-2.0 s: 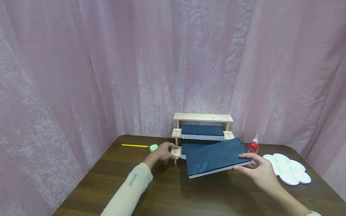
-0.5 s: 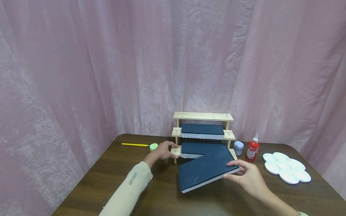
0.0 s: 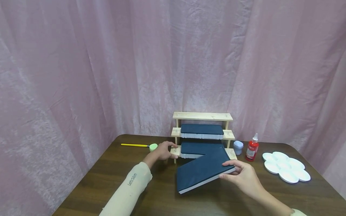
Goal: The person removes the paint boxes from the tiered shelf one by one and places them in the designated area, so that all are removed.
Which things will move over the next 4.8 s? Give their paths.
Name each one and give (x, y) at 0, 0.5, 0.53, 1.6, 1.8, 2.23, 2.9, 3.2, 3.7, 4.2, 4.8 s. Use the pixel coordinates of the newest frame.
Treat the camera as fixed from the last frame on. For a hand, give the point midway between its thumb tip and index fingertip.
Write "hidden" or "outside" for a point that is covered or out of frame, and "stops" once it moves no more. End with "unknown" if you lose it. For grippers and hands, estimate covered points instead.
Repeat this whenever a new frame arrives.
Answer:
wide dark blue paint box with white base: (205, 170) (203, 171) (203, 171) (200, 174) (200, 175) (201, 176) (200, 178) (200, 177) (199, 180) stops
right hand: (219, 169) (216, 170) (216, 170) (214, 171) (214, 172) (215, 173) (216, 176) (216, 177) (217, 183) stops

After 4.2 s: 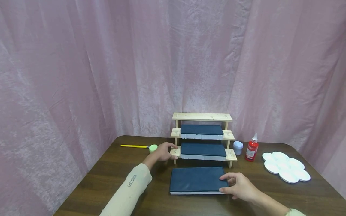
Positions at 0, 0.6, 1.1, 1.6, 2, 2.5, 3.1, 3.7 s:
right hand: (218, 184) (217, 185) (217, 187) (217, 186) (219, 181) (220, 172) (220, 158) (220, 145)

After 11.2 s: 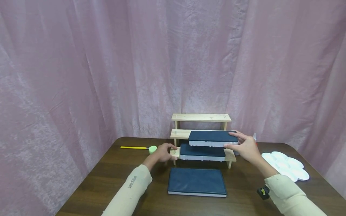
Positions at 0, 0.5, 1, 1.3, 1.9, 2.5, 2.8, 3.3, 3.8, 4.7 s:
narrow dark blue paint box with white base: (214, 138) (216, 140) (219, 143) (221, 145) (227, 149) (231, 153) (235, 156) (240, 159) (242, 162) (250, 167)
right hand: (225, 139) (229, 140) (232, 143) (234, 144) (241, 149) (246, 152) (250, 155) (256, 158) (258, 160) (265, 165)

